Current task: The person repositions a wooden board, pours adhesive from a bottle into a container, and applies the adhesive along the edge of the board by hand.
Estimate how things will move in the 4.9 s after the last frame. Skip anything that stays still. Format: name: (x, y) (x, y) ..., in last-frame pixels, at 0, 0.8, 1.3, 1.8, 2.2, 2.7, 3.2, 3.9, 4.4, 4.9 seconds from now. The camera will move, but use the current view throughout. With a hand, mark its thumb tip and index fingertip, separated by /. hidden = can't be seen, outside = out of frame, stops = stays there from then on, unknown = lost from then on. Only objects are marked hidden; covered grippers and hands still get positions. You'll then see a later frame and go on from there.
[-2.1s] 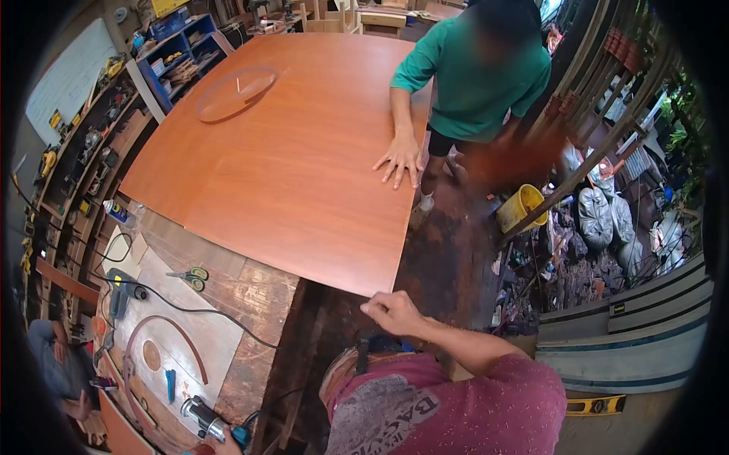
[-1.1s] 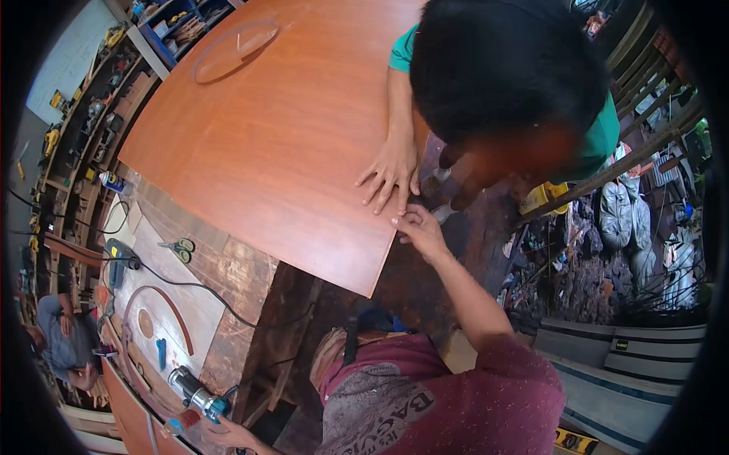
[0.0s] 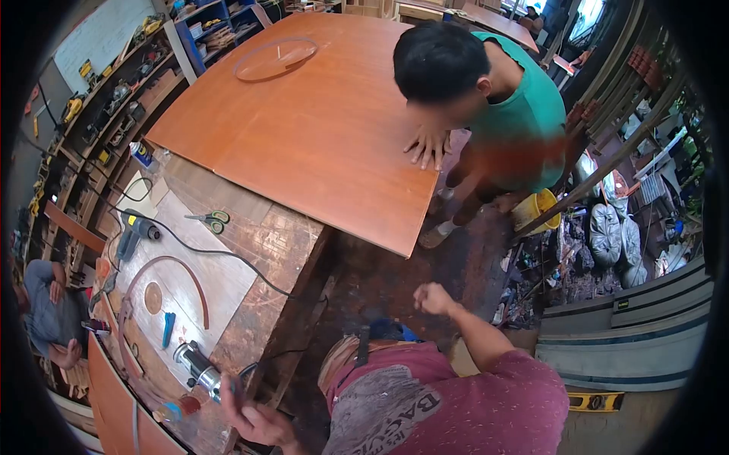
left hand: (248, 411)/(227, 385) (433, 356)/(522, 346) (340, 379)/(290, 431) (446, 419)/(489, 399) (329, 350)/(330, 339) (305, 361)/(313, 331) (315, 295)/(296, 285) (323, 222)/(299, 212) (323, 223)/(298, 213) (318, 224)/(295, 219)
right hand: (421, 301)/(416, 298) (457, 322)/(456, 321) (456, 269)/(454, 270) (448, 279)/(448, 279) (399, 318)/(395, 315) (355, 388)/(322, 370) (376, 294)/(365, 280) (436, 271)/(431, 256) (445, 265)/(440, 256) (452, 254)/(447, 249)

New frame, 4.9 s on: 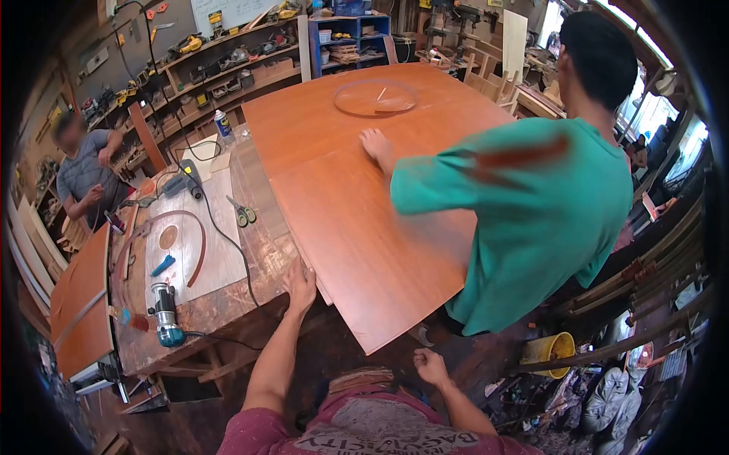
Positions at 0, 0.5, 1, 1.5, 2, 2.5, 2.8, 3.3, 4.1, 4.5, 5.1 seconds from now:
large orange-brown wooden board: (364, 123) (364, 123) (364, 123) (309, 170) (358, 169) (395, 158) (383, 161) (345, 157) (375, 130) stops
left hand: (312, 269)/(298, 254) (313, 270)/(300, 254) (315, 272)/(301, 257) (315, 269)/(299, 258) (313, 262)/(295, 248) (283, 196)/(289, 198) (284, 202)/(288, 203) (285, 217)/(285, 220) (280, 258)/(284, 261) (260, 315)/(261, 310) (140, 373)/(130, 374)
right hand: (418, 359)/(418, 353) (416, 336)/(415, 329) (417, 316)/(412, 313) (394, 306)/(380, 300) (358, 290)/(357, 288) (351, 280)/(356, 275) (355, 279)/(365, 272) (361, 296)/(372, 287) (445, 267)/(438, 270) (413, 245)/(416, 237) (200, 266)/(196, 241)

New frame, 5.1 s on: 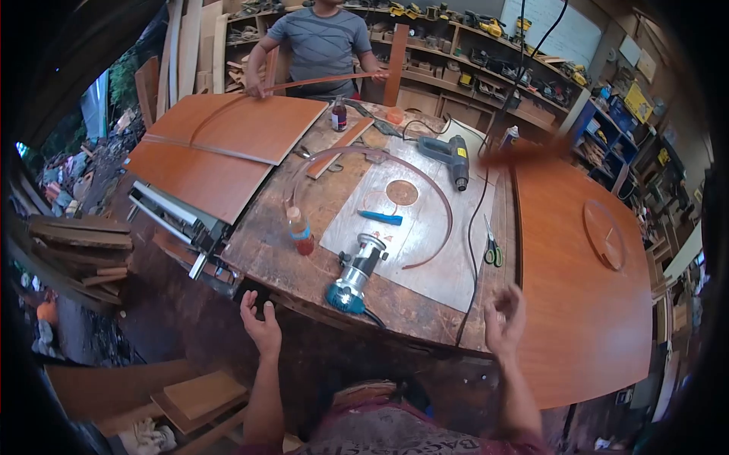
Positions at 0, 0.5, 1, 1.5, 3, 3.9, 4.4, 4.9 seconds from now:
labeled glass adhesive bottle: (338, 115) (338, 115) (338, 115) hidden (339, 107) (452, 232) (453, 229) (449, 222)
left hand: (268, 303)/(249, 291) (279, 269)/(266, 257) (275, 283)/(265, 277) (274, 269)/(271, 267) (285, 266)/(273, 262) stops
right hand: (489, 307)/(509, 286) (402, 122)/(416, 106) (387, 113)/(407, 102) (382, 112)/(399, 95) (331, 109)/(342, 103) (454, 243)/(449, 225) (461, 235)/(451, 220) (454, 219)/(449, 215)

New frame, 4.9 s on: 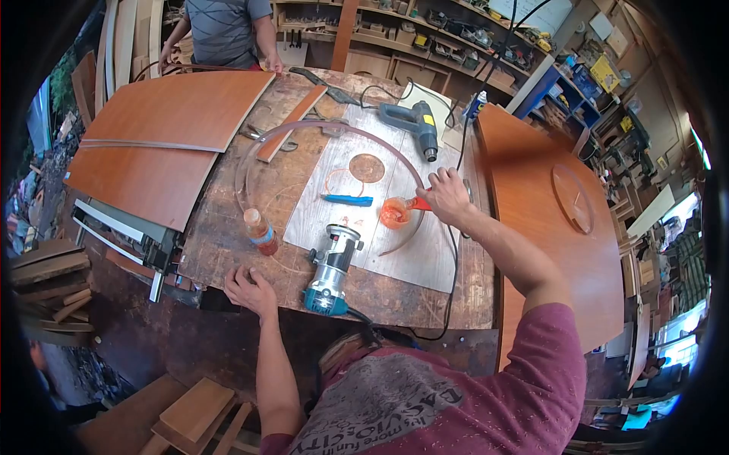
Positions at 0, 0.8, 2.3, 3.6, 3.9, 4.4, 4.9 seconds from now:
labeled glass adhesive bottle: (428, 202) (426, 195) (429, 227) (426, 228) (433, 206) (360, 158) (344, 167)
right hand: (433, 199)/(427, 195) (427, 193)/(424, 189) (422, 237)/(420, 205) (431, 223)/(420, 210) (429, 215)/(435, 189) (356, 166)/(364, 146) (366, 184)/(373, 148)

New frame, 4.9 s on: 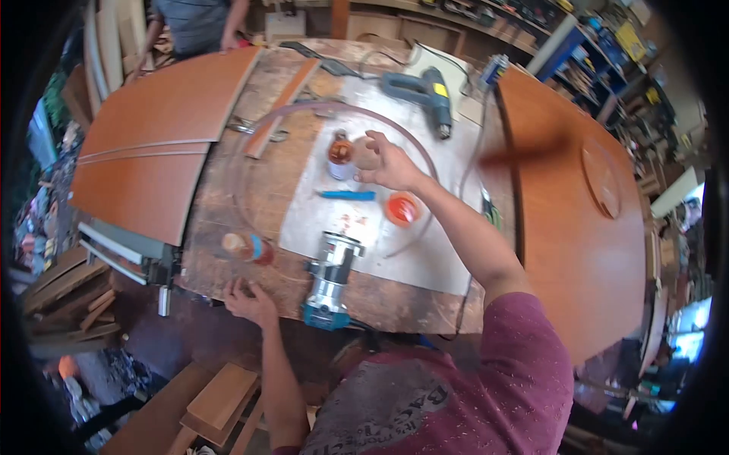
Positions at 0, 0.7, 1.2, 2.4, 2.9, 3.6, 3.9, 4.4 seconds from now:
small orange plastic container: (401, 208) (440, 262) (489, 424) (638, 340) (657, 331) (661, 325) (659, 327) (653, 336)
left hand: (252, 284)/(240, 279) (228, 291)/(212, 283) (476, 442)/(497, 397) (639, 347)/(643, 327) (656, 334)/(659, 324) (658, 333)/(664, 314) (658, 336)/(661, 318) (652, 344)/(657, 325)
right hand: (364, 181)/(371, 134) (436, 290)/(471, 247) (490, 444)/(523, 419) (607, 348)/(616, 339) (636, 328)/(641, 325) (630, 337)/(633, 330) (634, 324)/(639, 324) (633, 331)/(637, 328)

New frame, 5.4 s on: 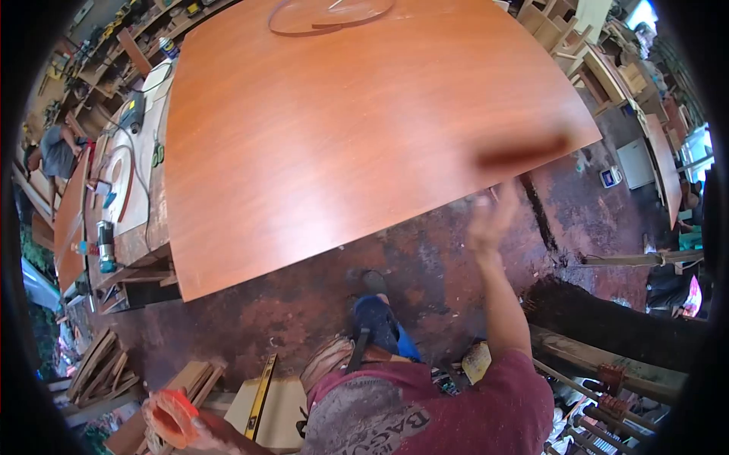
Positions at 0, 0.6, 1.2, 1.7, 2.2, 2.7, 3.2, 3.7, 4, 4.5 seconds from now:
small orange plastic container: (173, 417) (170, 372) (137, 407) (156, 344) (297, 352) (431, 290) (503, 202) (560, 130) (590, 129) (604, 136)
left hand: (189, 414)/(149, 398) (185, 367)/(148, 351) (142, 405)/(129, 400) (175, 347)/(136, 332) (319, 358)/(286, 334) (440, 313)/(435, 263) (508, 228)/(506, 179) (572, 146)/(550, 114) (608, 149)/(570, 103) (622, 156)/(582, 113)
right hand: (484, 195)/(502, 173) (439, 214)/(460, 180) (179, 361)/(164, 336) (181, 363)/(154, 347) (334, 374)/(318, 353) (455, 326)/(461, 305) (521, 240)/(534, 221) (592, 176)/(593, 162) (594, 152)/(599, 143) (590, 150)/(600, 141)

